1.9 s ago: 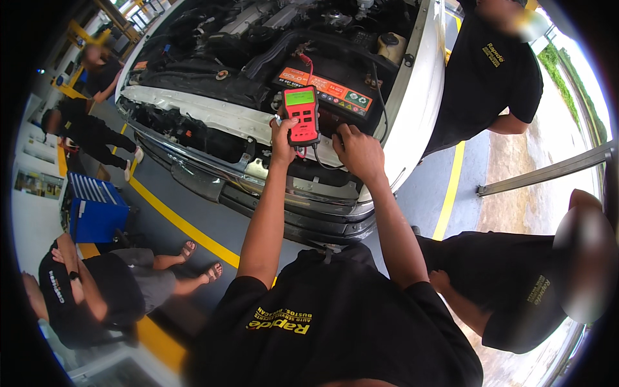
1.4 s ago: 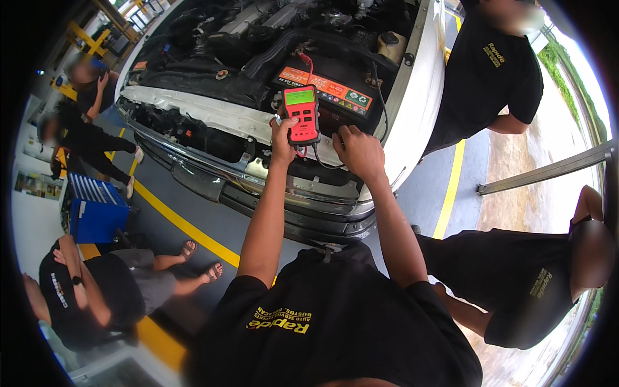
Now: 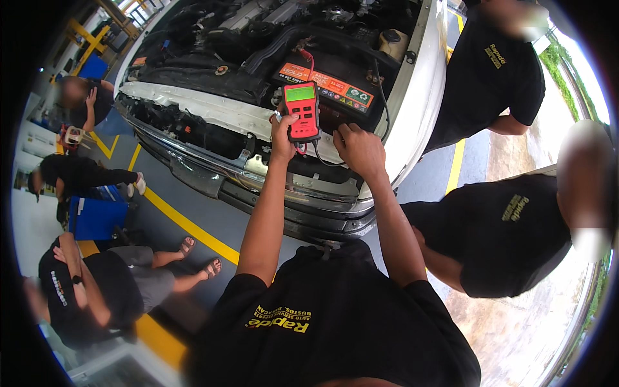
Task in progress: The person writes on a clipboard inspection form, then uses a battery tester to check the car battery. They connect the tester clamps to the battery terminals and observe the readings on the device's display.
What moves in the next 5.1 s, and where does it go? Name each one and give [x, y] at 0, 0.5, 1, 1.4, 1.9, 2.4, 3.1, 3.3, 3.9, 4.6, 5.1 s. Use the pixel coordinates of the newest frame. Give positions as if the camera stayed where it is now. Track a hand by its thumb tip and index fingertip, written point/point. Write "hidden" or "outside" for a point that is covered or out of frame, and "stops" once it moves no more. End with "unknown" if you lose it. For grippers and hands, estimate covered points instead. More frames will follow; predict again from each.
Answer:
red battery tester with clamp leads: [302, 112] [300, 112] [288, 115] [293, 114] [289, 135] [248, 159] [138, 199] [132, 188] [107, 143] [87, 112] [89, 89]
white pen with green trim: [278, 115] [276, 117] [266, 123] [270, 119] [256, 145] [217, 176] [127, 207] [124, 198] hidden hidden [81, 113]
left hand: [295, 117]/[299, 101] [289, 117]/[295, 101] [283, 122]/[285, 106] [275, 126]/[283, 108] [279, 155]/[274, 112] [236, 181]/[231, 146] [128, 209]/[140, 185] [124, 193]/[133, 180] [91, 158]/[100, 153] [78, 130]/[82, 130] [82, 109]/[84, 110]
right hand: [338, 133]/[347, 136] [338, 101]/[342, 110] [298, 50]/[296, 63] [297, 58]/[295, 73] [375, 66]/[376, 57] [373, 61]/[373, 55] [139, 162]/[141, 172] [136, 159]/[137, 165] [105, 138]/[110, 136] [86, 108]/[89, 106] [89, 87]/[90, 86]

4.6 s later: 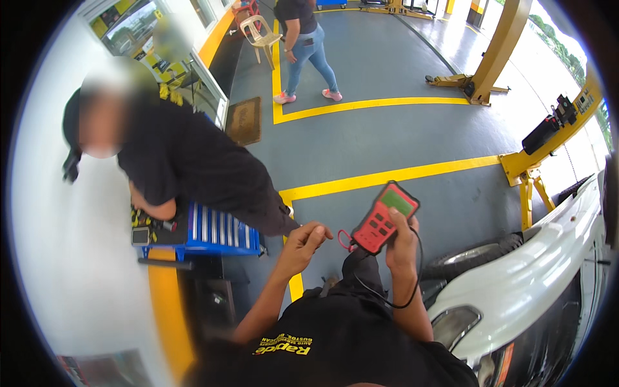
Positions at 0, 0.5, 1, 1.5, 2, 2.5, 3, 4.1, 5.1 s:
red battery tester with clamp leads: [385, 219] [384, 71] [350, 18] outside outside outside outside hidden hidden
white pen with green trim: hidden [330, 93] [298, 41] hidden hidden hidden hidden hidden hidden
left hand: [323, 227]/[330, 238] [338, 86]/[338, 93] [303, 37]/[305, 42] [311, 1]/[313, 4] [291, 3]/[293, 5] outside outside outside outside
right hand: [396, 209]/[398, 202] [387, 64]/[388, 65] [351, 14]/[353, 16] outside outside outside outside [245, 4]/[243, 5] outside

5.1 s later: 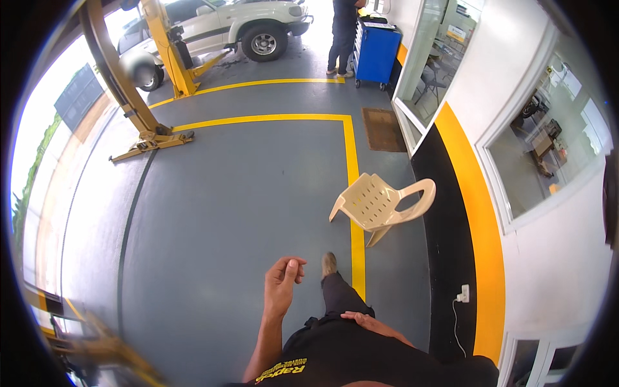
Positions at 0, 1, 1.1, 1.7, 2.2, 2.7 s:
white pen with green trim: hidden [258, 76] [275, 63] [316, 40] [360, 35] [386, 33]
left hand: [294, 260]/[305, 263] [261, 71]/[267, 74] [278, 59]/[283, 63] [316, 36]/[320, 36] [326, 23]/[328, 25] [352, 19]/[354, 21]
right hand: [355, 318]/[344, 314] [289, 102]/[286, 105] [297, 99]/[295, 101] [313, 44]/[312, 46] [355, 35]/[354, 34] [382, 32]/[382, 34]

